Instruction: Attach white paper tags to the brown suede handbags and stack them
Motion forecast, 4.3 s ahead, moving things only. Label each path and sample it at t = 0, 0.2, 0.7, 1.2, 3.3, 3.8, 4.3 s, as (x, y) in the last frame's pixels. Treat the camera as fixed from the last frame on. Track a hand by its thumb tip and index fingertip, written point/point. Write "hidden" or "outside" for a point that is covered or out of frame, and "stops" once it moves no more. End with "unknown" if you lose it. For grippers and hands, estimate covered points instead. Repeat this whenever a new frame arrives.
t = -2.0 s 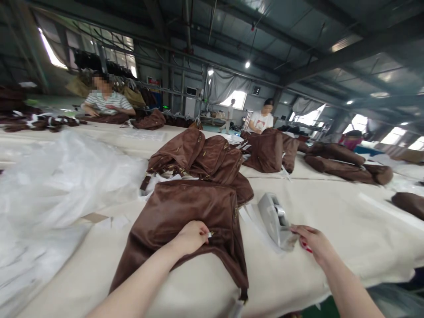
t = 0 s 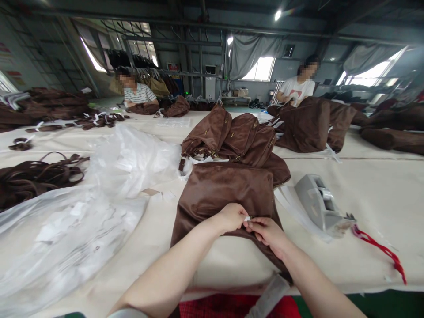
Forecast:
brown suede handbag: (227, 196) (227, 197) (224, 196) (226, 196) (225, 205) (225, 205) (222, 201)
right hand: (247, 224)/(244, 226) (248, 221)/(248, 225) (258, 220)/(262, 222) (255, 221)/(256, 223) (275, 217)/(284, 234) (312, 226)/(319, 250) (242, 243)/(235, 226)

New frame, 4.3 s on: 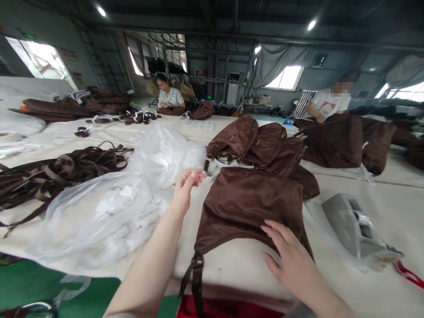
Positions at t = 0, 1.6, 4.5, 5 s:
brown suede handbag: (252, 205) (245, 201) (286, 216) (286, 216)
white paper strip: hidden hidden (229, 214) (285, 260)
left hand: (194, 176)/(199, 177) (211, 189)/(213, 189) (226, 219)/(229, 220) (279, 257)/(269, 249)
right hand: (270, 249)/(262, 231) (296, 261)/(295, 263) unknown

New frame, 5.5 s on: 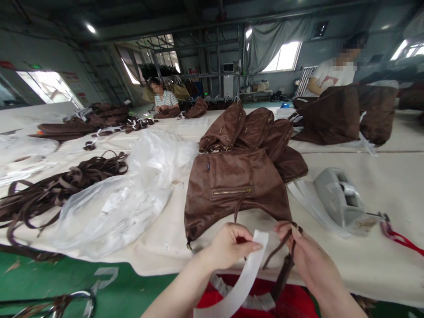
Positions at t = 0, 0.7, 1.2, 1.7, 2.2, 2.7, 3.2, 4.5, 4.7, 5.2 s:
brown suede handbag: (233, 187) (237, 186) (241, 185) (243, 187) (248, 188) (252, 188) (248, 186) (247, 185) (242, 185) (239, 186)
white paper strip: (244, 281) (220, 281) (220, 285) (227, 289) (236, 277) (242, 280) (241, 281) (256, 264) (250, 264) (250, 258)
left hand: (262, 246)/(254, 252) (250, 253)/(246, 257) (250, 254)/(245, 256) (257, 256)/(251, 257) (263, 250)/(262, 258) (272, 261)/(263, 274) (265, 245)/(255, 257) unknown
right hand: (293, 228)/(284, 238) (282, 229)/(281, 227) (282, 228)/(283, 227) (276, 233)/(275, 236) (274, 243)/(272, 246) (276, 240)/(280, 253) (294, 233)/(293, 223) (290, 231)/(287, 224) (292, 231)/(292, 223) (288, 235)/(286, 238)

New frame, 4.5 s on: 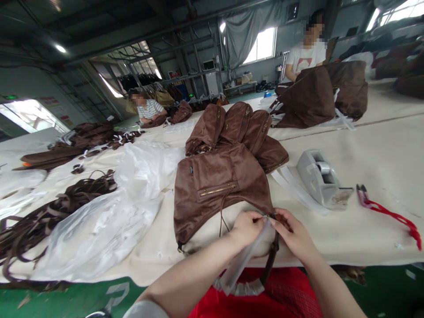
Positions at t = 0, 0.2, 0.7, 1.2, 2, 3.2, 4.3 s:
white paper strip: (244, 256) (240, 257) (240, 251) (264, 222) (262, 224) (260, 224) (240, 268)
piece of clear tape: hidden hidden hidden hidden hidden (352, 211) (266, 229)
right hand: (272, 219)/(271, 212) (273, 218)/(275, 210) (270, 222)/(270, 226) (265, 220)/(263, 222) (286, 217)/(284, 219) (348, 208)/(352, 213) (266, 233)/(267, 239)

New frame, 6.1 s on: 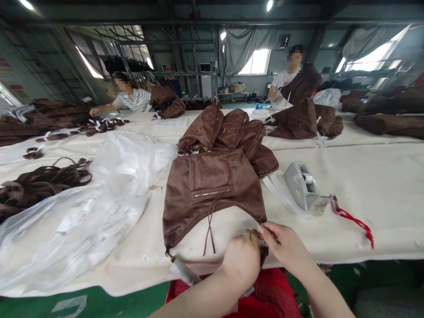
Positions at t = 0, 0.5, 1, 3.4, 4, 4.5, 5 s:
white paper strip: (258, 235) (233, 300) (238, 293) (229, 261) stops
white paper strip: hidden hidden hidden hidden (279, 185) (245, 180) (162, 274)
left hand: (254, 247)/(259, 237) (254, 239)/(259, 241) (256, 236)/(255, 245) (185, 187)/(179, 176) (206, 179)/(208, 181) (212, 186)/(209, 180) (163, 224)/(163, 231)
right hand: (261, 231)/(258, 238) (263, 234)/(258, 236) (264, 238)/(262, 243) (229, 206)/(220, 193) (283, 199)/(282, 198) (249, 190)/(247, 187) (211, 196)/(218, 205)

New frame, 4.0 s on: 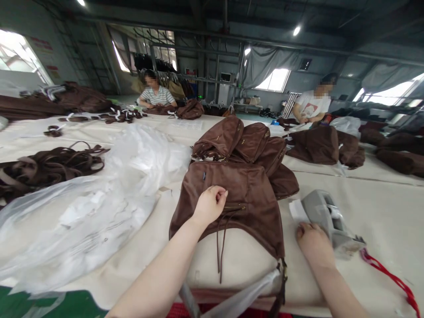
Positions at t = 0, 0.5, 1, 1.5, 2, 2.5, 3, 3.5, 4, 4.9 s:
white paper strip: (298, 212) (271, 204) (174, 308) (183, 310) (189, 284) (185, 303) (184, 308) (183, 313) (192, 298) (200, 274)
left hand: (225, 193)/(226, 195) (235, 205)/(230, 195) (182, 242)/(177, 249) (204, 251)/(195, 253) (208, 233)/(201, 241) (209, 242)/(203, 251) (214, 249)/(208, 255) (217, 249)/(209, 254) (225, 240)/(215, 250) (232, 226)/(216, 239)
right hand: (302, 229)/(300, 227) (275, 216)/(271, 212) (230, 214)/(235, 224) (226, 213)/(222, 216) (222, 208)/(219, 210) (241, 202)/(237, 206) (242, 204)/(247, 212) (244, 209)/(248, 216) (230, 217)/(225, 223) (234, 216)/(239, 228)

